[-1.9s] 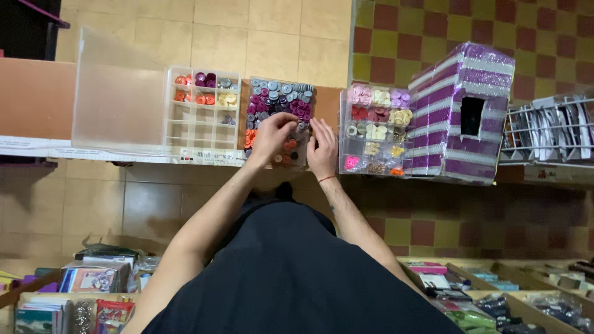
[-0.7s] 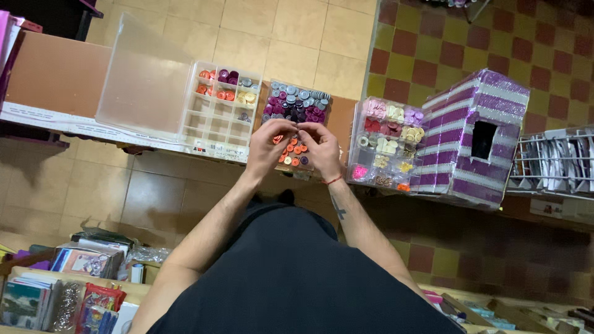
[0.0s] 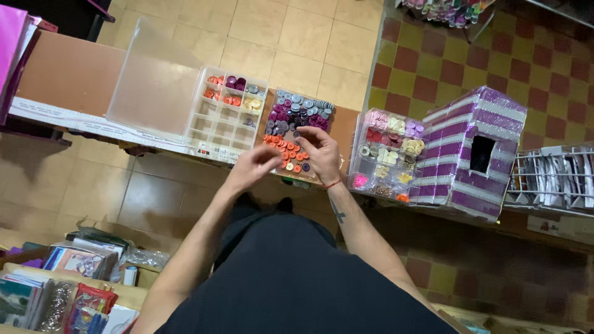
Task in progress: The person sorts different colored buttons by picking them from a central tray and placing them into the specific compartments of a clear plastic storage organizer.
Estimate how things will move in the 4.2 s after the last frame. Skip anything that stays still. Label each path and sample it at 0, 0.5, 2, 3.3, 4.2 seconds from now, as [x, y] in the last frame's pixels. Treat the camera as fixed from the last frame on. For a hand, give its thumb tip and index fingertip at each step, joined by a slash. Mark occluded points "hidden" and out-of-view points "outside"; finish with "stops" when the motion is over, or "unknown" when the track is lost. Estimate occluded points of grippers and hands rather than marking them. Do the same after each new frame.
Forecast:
left hand: [281, 162]/[284, 155] [231, 196]/[228, 198] [200, 184]/[201, 190] [290, 158]/[291, 156] [319, 144]/[320, 140]
right hand: [295, 139]/[298, 127] [291, 131]/[288, 131] [288, 108]/[286, 102] [329, 153]/[331, 138] [328, 156]/[328, 142]

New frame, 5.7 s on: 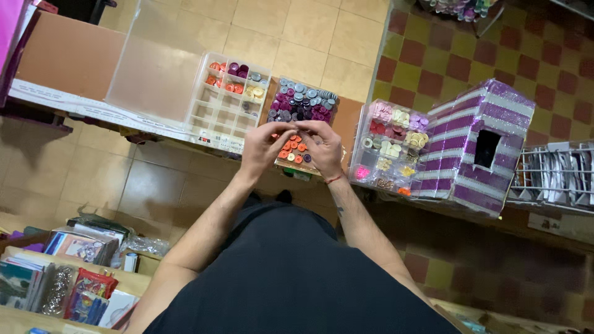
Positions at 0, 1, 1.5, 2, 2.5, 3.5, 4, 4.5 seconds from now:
gray button: [295, 125] [259, 111] hidden hidden hidden hidden hidden hidden
left hand: [295, 129]/[297, 126] [207, 191]/[204, 194] [192, 172]/[189, 177] [219, 167]/[220, 170] [278, 159]/[279, 157] [290, 130]/[293, 125] [285, 129]/[285, 128] [283, 134]/[287, 128]
right hand: [295, 131]/[296, 122] [262, 111]/[262, 107] [299, 103]/[295, 98] [338, 150]/[332, 134] [336, 151]/[331, 138] [331, 151]/[330, 135] [329, 146]/[325, 133] [289, 137]/[289, 128]

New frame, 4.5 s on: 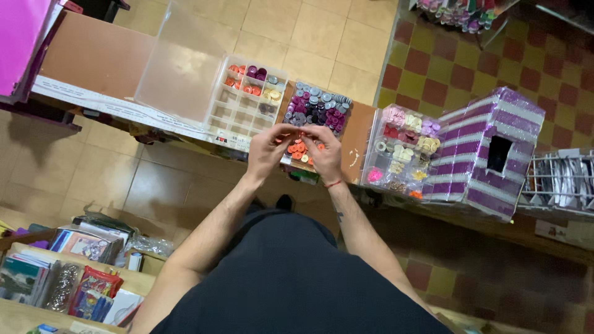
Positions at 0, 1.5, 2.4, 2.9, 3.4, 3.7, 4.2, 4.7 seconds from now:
orange button: [300, 132] [265, 111] [254, 104] stops
left hand: [296, 133]/[300, 127] [201, 189]/[201, 193] [201, 172]/[204, 175] [253, 180]/[255, 181] [291, 137]/[294, 130] [287, 136]/[288, 133] [306, 135]/[305, 125] [311, 138]/[308, 129]
right hand: [301, 136]/[301, 127] [262, 112]/[264, 109] [339, 148]/[339, 132] [345, 152]/[342, 136] [344, 152]/[343, 133] [342, 153]/[346, 132] [345, 153]/[349, 132] [307, 142]/[308, 135]

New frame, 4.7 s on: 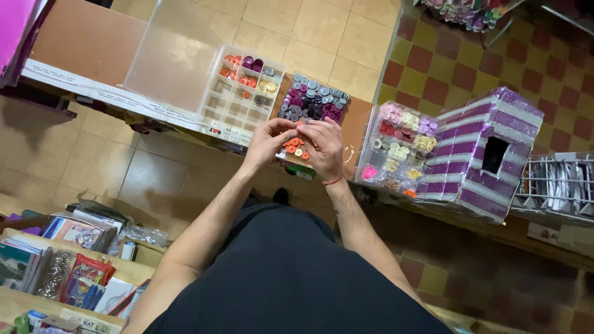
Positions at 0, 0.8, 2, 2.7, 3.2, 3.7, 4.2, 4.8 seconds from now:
orange button: [299, 125] [295, 127] [252, 96] [243, 99] stops
left hand: [301, 132]/[299, 122] [253, 171]/[253, 175] [188, 164]/[192, 168] [199, 158]/[200, 162] [242, 169]/[243, 175] [302, 152]/[307, 149] [335, 130]/[338, 125] [337, 124]/[339, 120]
right hand: [297, 135]/[298, 128] [299, 126]/[299, 126] [249, 100]/[246, 92] [336, 126]/[333, 108] [343, 149]/[340, 133] [337, 146]/[339, 132] [340, 148]/[340, 133] [338, 151]/[340, 134]

